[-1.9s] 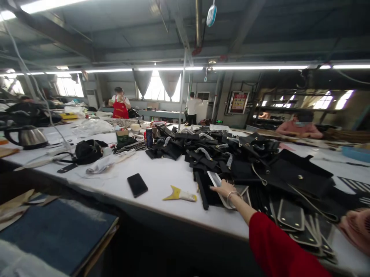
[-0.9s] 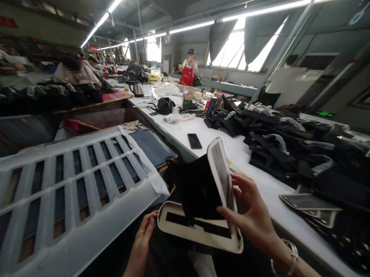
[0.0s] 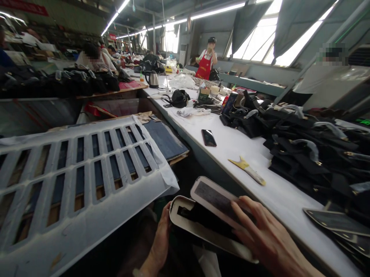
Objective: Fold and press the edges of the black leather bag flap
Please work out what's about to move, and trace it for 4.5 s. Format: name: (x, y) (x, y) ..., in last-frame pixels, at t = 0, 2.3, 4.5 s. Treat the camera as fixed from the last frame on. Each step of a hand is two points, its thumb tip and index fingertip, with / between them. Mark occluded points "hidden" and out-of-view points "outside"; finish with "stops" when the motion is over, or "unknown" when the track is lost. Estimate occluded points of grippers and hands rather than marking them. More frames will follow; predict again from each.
black bag insert with grey and cream base: (221, 205) (217, 227) (218, 225)
black leather bag with cream rim: (202, 233) (199, 245) (214, 208)
right hand: (242, 226)/(228, 211) (185, 218)/(179, 214) (187, 223)/(178, 204)

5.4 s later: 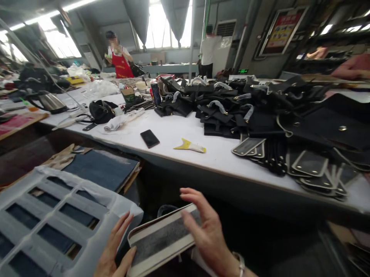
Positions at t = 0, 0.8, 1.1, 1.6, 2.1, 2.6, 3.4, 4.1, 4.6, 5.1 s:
black bag insert with grey and cream base: (166, 239) (171, 227) (171, 227) (187, 232) (183, 228) (179, 228) (179, 228) (172, 228) (173, 224) (170, 231)
black leather bag with cream rim: (162, 222) (170, 215) (170, 214) (191, 243) (187, 241) (187, 241) (187, 239) (162, 212) (163, 218) (164, 219)
left hand: (132, 244)/(134, 220) (208, 235)/(212, 216) (206, 224)/(213, 218) (200, 201)/(206, 205) (201, 203)/(206, 204) (199, 202)/(204, 205) (193, 204)/(202, 204) (181, 213)/(190, 201) (186, 215)/(193, 202) (195, 220)/(196, 205)
right hand: (186, 212)/(183, 199) (197, 195)/(196, 211) (208, 201)/(201, 210) (208, 213)/(204, 217) (209, 211)/(206, 220) (207, 204)/(212, 214) (194, 212)/(195, 212) unknown

